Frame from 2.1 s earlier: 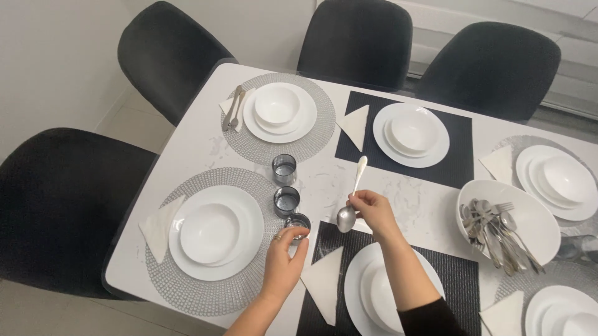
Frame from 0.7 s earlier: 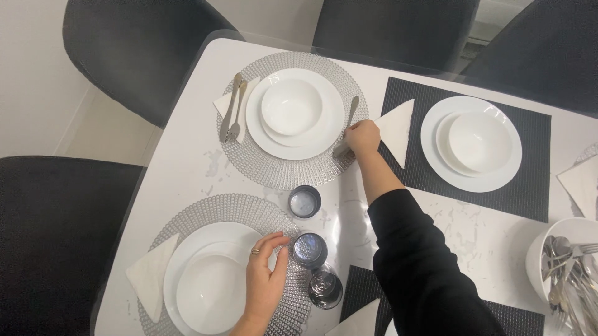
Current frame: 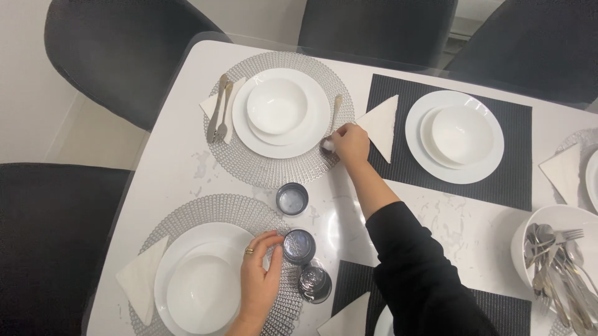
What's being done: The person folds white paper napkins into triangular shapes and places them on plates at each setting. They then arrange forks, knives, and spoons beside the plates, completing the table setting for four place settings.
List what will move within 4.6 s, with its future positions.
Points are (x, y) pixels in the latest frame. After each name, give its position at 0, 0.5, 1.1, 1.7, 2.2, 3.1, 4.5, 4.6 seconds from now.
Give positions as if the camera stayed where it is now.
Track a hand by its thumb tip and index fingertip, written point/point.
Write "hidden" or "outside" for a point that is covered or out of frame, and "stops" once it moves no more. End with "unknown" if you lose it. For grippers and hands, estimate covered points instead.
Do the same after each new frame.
left hand: (278, 248)/(283, 241) (289, 263)/(295, 254) (336, 314)/(342, 303) outside outside outside outside outside
right hand: (337, 136)/(336, 137) (359, 182)/(354, 178) (443, 294)/(437, 285) outside outside (590, 327)/(580, 317) (568, 286)/(590, 285) (571, 294)/(594, 316)

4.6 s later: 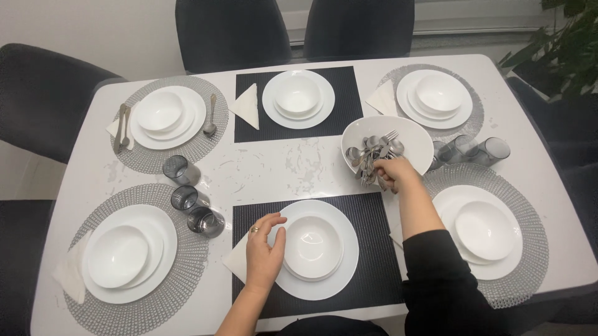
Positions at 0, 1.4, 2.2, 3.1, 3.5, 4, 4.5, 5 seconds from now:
silver table knife: hidden (245, 242) (239, 129) (237, 111) stops
left hand: (280, 230)/(286, 222) (236, 217)/(238, 221) (218, 202)/(231, 199) (228, 200)/(241, 201) (227, 200)/(241, 200) (226, 199)/(239, 198) (234, 207)/(235, 193) (253, 239)/(248, 214)
right hand: (374, 165)/(383, 171) (239, 242)/(241, 233) (238, 131)/(239, 130) (242, 113)/(238, 113) (241, 110)/(243, 115) (240, 124)/(241, 127) (261, 187)/(271, 174) (289, 237)/(303, 216)

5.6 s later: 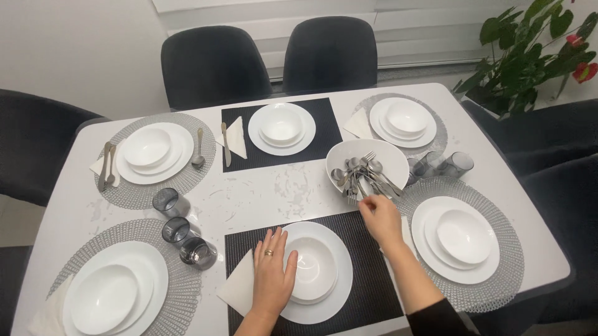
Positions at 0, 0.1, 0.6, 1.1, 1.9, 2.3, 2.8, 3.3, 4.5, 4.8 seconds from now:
silver fork: (361, 164) (361, 164) (362, 162) (355, 164) (363, 161) (348, 149) (282, 153) (246, 145) (234, 135) (234, 135)
left hand: (294, 254)/(286, 232) (298, 252)/(290, 232) (294, 247)/(284, 231) (292, 246)/(282, 231) (304, 246)/(296, 232) (312, 251)/(303, 237) (266, 240)/(260, 228) (245, 229)/(241, 219) stops
right hand: (361, 203)/(362, 206) (368, 189)/(367, 195) (362, 168)/(354, 167) (362, 166)/(351, 162) (379, 159)/(371, 158) (350, 159)/(345, 156) (281, 157)/(279, 154) (246, 147)/(247, 142) (240, 139)/(237, 139) (239, 140)/(237, 140)

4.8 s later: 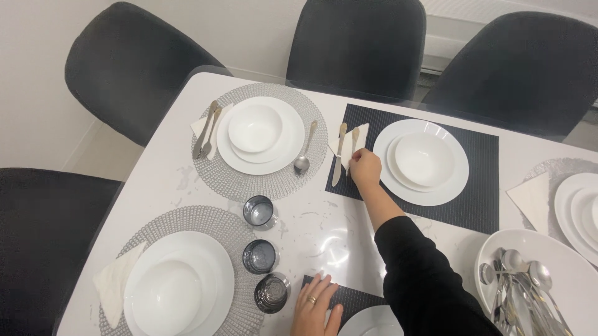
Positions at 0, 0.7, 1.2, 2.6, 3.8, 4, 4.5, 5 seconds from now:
silver tablespoon: (552, 300) (552, 300) (552, 300) (579, 321) outside outside (501, 245) (497, 178)
left hand: (338, 306)/(337, 286) (367, 330)/(364, 303) outside outside outside outside outside/(405, 322) (366, 292)/(367, 279)
right hand: (356, 161)/(354, 159) (384, 262)/(384, 245) outside outside outside outside (509, 250)/(505, 256) (502, 177)/(500, 185)

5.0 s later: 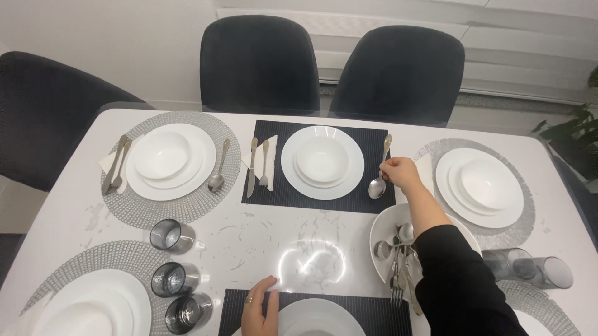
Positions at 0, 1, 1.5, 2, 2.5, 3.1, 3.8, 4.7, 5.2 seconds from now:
silver tablespoon: (383, 167) (370, 171) stops
left hand: (273, 293)/(276, 280) (266, 287)/(272, 277) (265, 286)/(273, 277) (270, 294)/(276, 279) outside/(303, 318) outside outside outside outside
right hand: (383, 166)/(382, 172) (369, 169)/(372, 178) (368, 167)/(374, 174) (383, 209)/(386, 203) outside/(369, 307) outside outside outside (413, 269)/(406, 270)

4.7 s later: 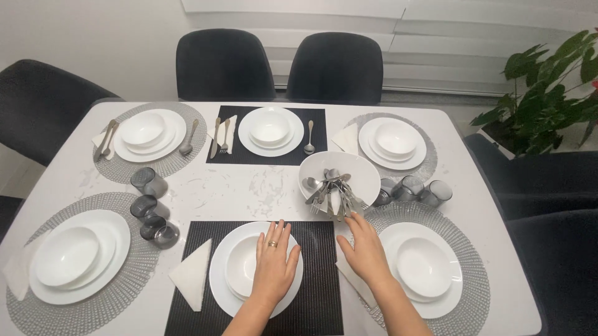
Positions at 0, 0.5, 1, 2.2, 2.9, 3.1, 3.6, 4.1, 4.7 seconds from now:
silver table knife: hidden hidden hidden (330, 199) (314, 226) (315, 238) (344, 214) (393, 132) (365, 126)
left hand: (298, 247)/(290, 225) (307, 245)/(297, 228) (301, 241)/(292, 225) (288, 242)/(285, 230) (322, 241)/(321, 239) (314, 252)/(317, 251) (321, 241)/(326, 241) (323, 214)/(326, 210) (310, 209)/(311, 206)
right hand: (340, 237)/(345, 219) (330, 184)/(327, 187) (320, 180)/(330, 175) (322, 185)/(330, 191) (309, 218)/(313, 226) (310, 223)/(318, 230) (342, 205)/(344, 211) (392, 129)/(391, 129) (364, 122)/(364, 123)

